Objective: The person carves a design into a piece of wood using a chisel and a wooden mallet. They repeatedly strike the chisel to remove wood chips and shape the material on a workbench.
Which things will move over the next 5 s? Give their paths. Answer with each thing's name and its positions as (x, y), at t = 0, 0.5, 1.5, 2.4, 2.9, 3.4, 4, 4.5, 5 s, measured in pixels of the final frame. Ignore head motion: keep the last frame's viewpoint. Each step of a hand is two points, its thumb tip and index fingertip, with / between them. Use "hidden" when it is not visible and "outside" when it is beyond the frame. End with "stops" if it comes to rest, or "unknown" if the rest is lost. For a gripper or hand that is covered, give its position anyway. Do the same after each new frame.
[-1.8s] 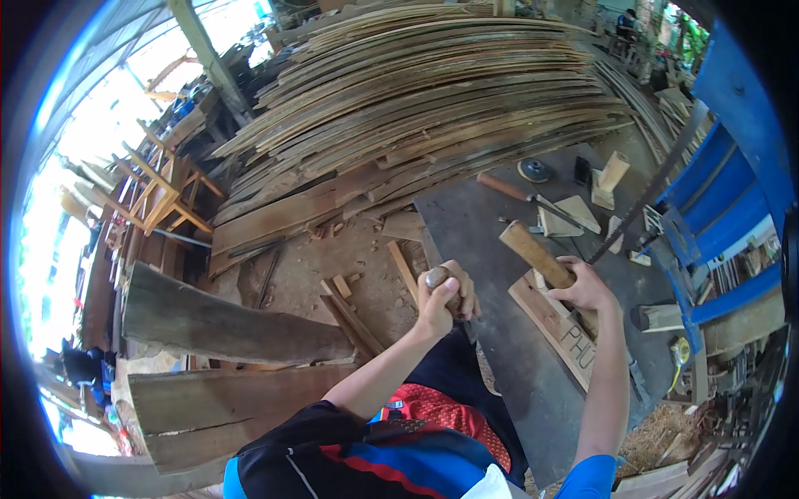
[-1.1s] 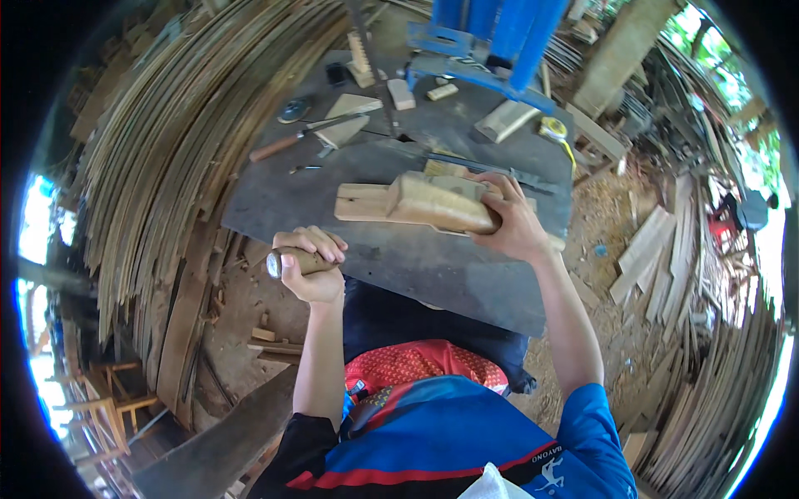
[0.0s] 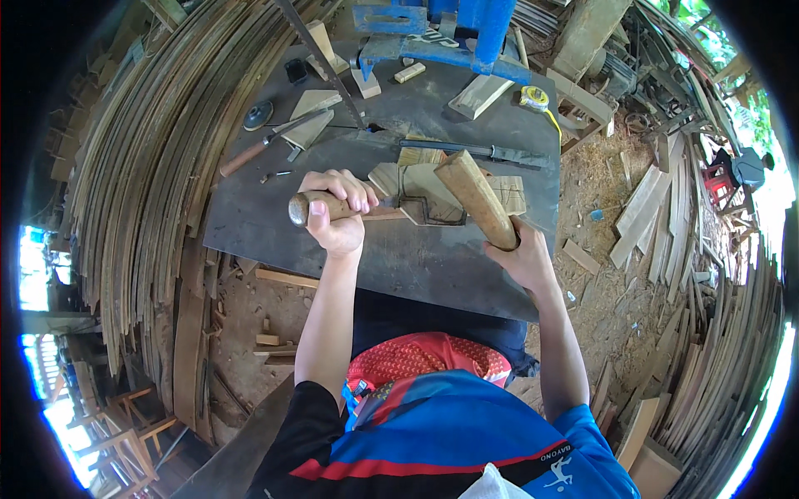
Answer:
wooden-handled chisel: (343, 205) (372, 200) hidden hidden (390, 150) (367, 196) (387, 314) (388, 295) (386, 299)
wooden club mallet: (492, 218) (492, 218) (467, 219) (463, 213) (589, 236) (487, 253) (512, 271) (464, 285) (461, 288)
small flat wood piece with drawn outline: (424, 193) (424, 193) (424, 193) (424, 193) (424, 193) (424, 193) (458, 306) (450, 304) (455, 266)
left hand: (313, 200)/(342, 192) (404, 197)/(389, 203) (426, 171)/(420, 158) (427, 150)/(419, 140) (426, 139)/(409, 155) (400, 187)/(385, 200) (421, 296)/(405, 300) (422, 279)/(403, 291) (415, 280)/(398, 293)
right hand: (488, 246)/(501, 227) (482, 242)/(500, 227) (473, 266)/(522, 225) (466, 260)/(528, 233) (518, 225)/(536, 211) (469, 248)/(476, 267) (497, 269)/(499, 281) (450, 287)/(454, 289) (444, 290)/(457, 298)

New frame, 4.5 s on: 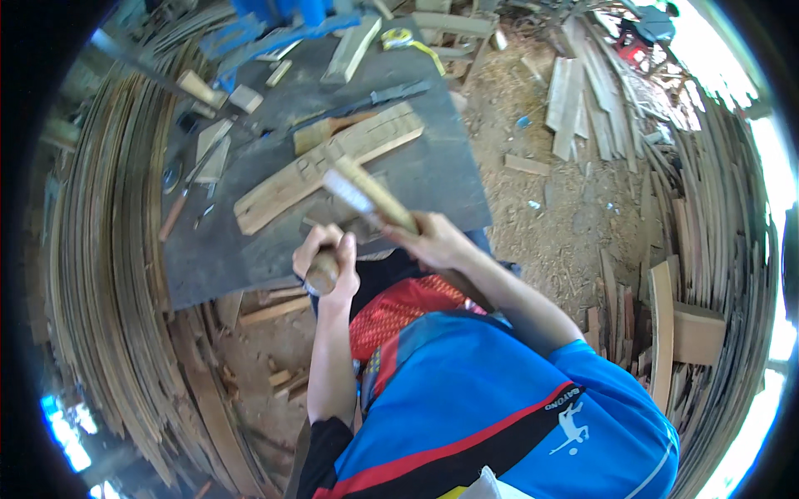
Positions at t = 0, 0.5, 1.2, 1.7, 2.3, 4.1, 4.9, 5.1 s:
wooden-handled chisel: (326, 259) (327, 264) (329, 262) (329, 263) (329, 258) (296, 169) (307, 212) (352, 287)
small flat wood piece with drawn outline: (343, 217) (361, 200) (364, 202) (364, 203) (366, 202) (366, 205) (366, 212) (358, 213)
left hand: (349, 231)/(338, 250) (344, 236)/(335, 254) (346, 232)/(337, 253) (347, 232)/(339, 253) (345, 228)/(339, 246) (303, 149)/(303, 140) (329, 186)/(324, 206) (376, 267)/(363, 273)
right hand: (387, 231)/(397, 234) (382, 236)/(404, 241) (381, 251)/(414, 237) (389, 256)/(418, 239) (393, 255)/(415, 236) (388, 245)/(406, 236) (395, 237)/(412, 245) (393, 236)/(413, 246)

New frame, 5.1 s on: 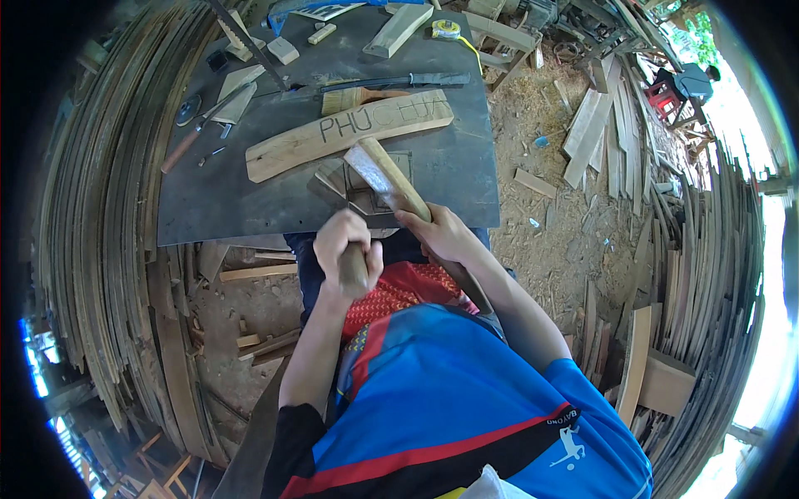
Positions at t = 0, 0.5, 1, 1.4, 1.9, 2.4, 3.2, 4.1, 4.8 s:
wooden-handled chisel: (351, 254) (285, 274) (286, 156) (288, 156) (345, 140) (339, 141) (337, 133) (341, 84) (326, 133)
wooden club mallet: (417, 213) (416, 212) (417, 211) (414, 213) (478, 113) (457, 80) (517, 65) (418, 84) (414, 164)
left hand: (379, 240)/(364, 243) (282, 252)/(290, 268) (291, 127)/(289, 146) (298, 127)/(295, 144) (369, 124)/(360, 144) (363, 126)/(352, 150) (363, 122)/(350, 146) (363, 76)/(346, 99) (355, 118)/(341, 117)
right hand: (399, 215)/(415, 231) (399, 214)/(411, 228) (402, 215)/(419, 232) (401, 220)/(416, 234) (457, 152)/(477, 133) (416, 138)/(475, 112) (490, 105)/(487, 65) (422, 86)/(413, 94) (387, 154)/(395, 154)

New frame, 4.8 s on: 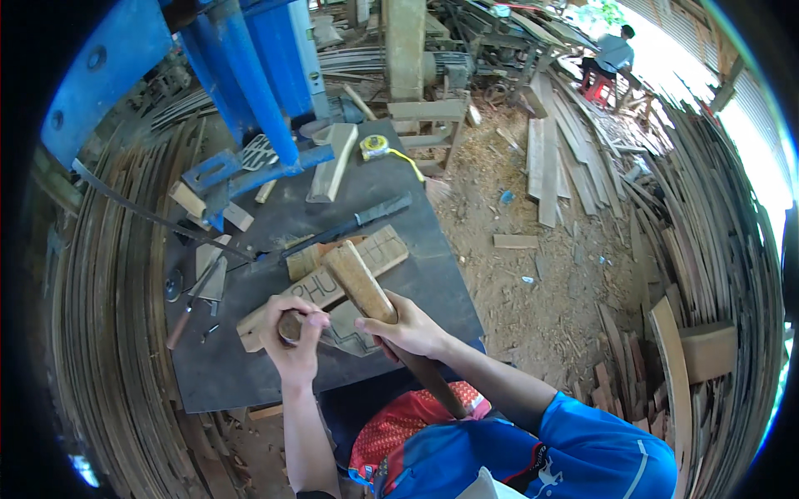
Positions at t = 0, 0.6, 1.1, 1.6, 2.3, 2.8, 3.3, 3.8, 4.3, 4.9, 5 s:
wooden-handled chisel: (300, 329) (307, 325) (298, 308) (291, 283) (269, 295) (287, 286) (277, 291) (284, 340) (286, 343) (295, 407) (279, 399)
wooden club mallet: (387, 318) (391, 303) (420, 316) (424, 349) (436, 355) (431, 350) (437, 302) (426, 333) (410, 343) (397, 350) (398, 351)
small flat wood piece with drawn outline: (350, 331) (350, 331) (350, 331) (350, 331) (344, 325) (345, 323) (348, 327) (348, 327) (348, 347) (341, 356) (339, 360)
left hand: (319, 308)/(306, 309) (323, 296)/(322, 318) (315, 282)/(317, 285) (287, 236)/(292, 267) (269, 251)/(271, 275) (286, 240)/(284, 265) (271, 250)/(276, 277) (301, 313)/(298, 327) (302, 331)/(297, 335) (311, 407)/(306, 401) (286, 392)/(285, 388)
right hand: (360, 321)/(367, 311) (369, 320)/(374, 300) (414, 343)/(428, 314) (424, 369)/(432, 340) (441, 376)/(447, 350) (432, 368)/(444, 346) (428, 332)/(430, 286) (431, 355)/(421, 314) (409, 363)/(407, 328) (396, 369)/(403, 341) (396, 370)/(404, 343)

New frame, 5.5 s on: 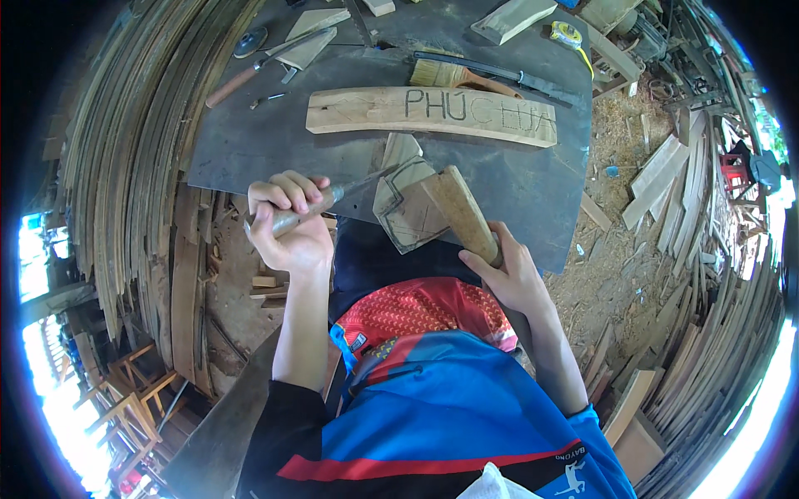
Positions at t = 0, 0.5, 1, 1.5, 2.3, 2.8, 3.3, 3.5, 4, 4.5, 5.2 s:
wooden-handled chisel: (318, 202) (342, 258) (322, 239) (341, 216) (345, 228) (339, 234) (336, 228) (342, 237) (338, 232) (349, 233) (300, 178)
wooden club mallet: (477, 237) (471, 263) (463, 287) (498, 268) (443, 173) (440, 173) (423, 170) (432, 170) (433, 168) (432, 169) (421, 172)
small flat wood piece with drawn outline: (409, 200) (412, 195) (416, 201) (418, 170) (400, 169) (397, 171) (385, 162) (395, 166) stops
left hand: (255, 209)/(284, 205) (370, 257)/(362, 253) (343, 241)/(331, 237) (356, 239)/(369, 218) (356, 247)/(366, 235) (359, 264)/(355, 245) (315, 292)/(305, 228) (324, 300)/(286, 240) (312, 301)/(265, 236) (342, 284)/(330, 238) (288, 187)/(284, 187)
right hand: (464, 255)/(482, 229) (463, 293)/(471, 251) (455, 307)/(461, 270) (490, 289)/(502, 254) (422, 155)/(423, 162) (421, 161)/(423, 158) (405, 168)/(409, 146) (410, 165)/(411, 155) (408, 164)/(411, 153) (409, 165)/(413, 155) (401, 174)/(407, 154)

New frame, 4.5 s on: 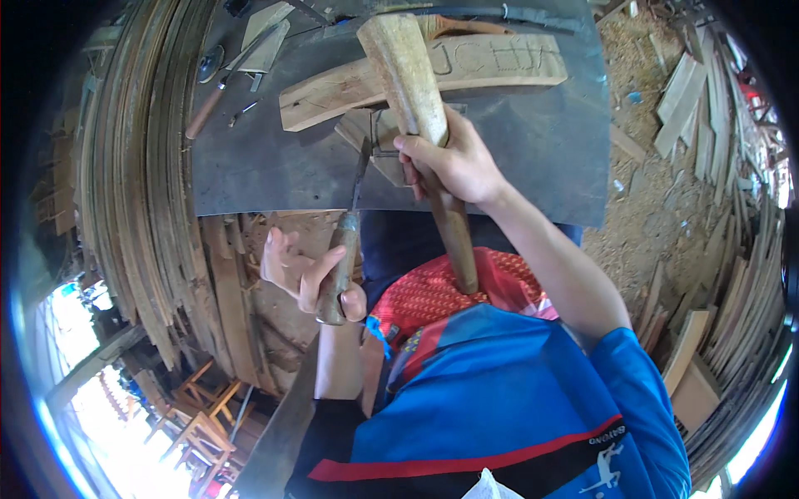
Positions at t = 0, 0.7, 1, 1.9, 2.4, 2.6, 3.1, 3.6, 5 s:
wooden-handled chisel: (347, 235) (260, 207) (300, 192) (328, 208) (337, 208) (378, 232) (377, 177) (370, 161) (301, 137)
wooden club mallet: (427, 137) (416, 144) (415, 144) (416, 146) (421, 138) (489, 130) (533, 222) (469, 289) (507, 242)
left hand: (352, 292)/(330, 244) (246, 226)/(252, 218) (310, 200)/(308, 181) (345, 218)/(333, 211) (370, 175)/(358, 189) (411, 209)/(389, 220) (407, 164)/(386, 169) (399, 139)/(383, 154) (328, 94)/(343, 126)
right hand: (397, 141)/(403, 127) (392, 152)/(397, 128) (391, 154)/(394, 127) (389, 155)/(396, 127) (394, 150)/(398, 120) (459, 156)/(466, 98) (536, 265)/(556, 207) (490, 271)/(489, 259) (510, 265)/(511, 227)

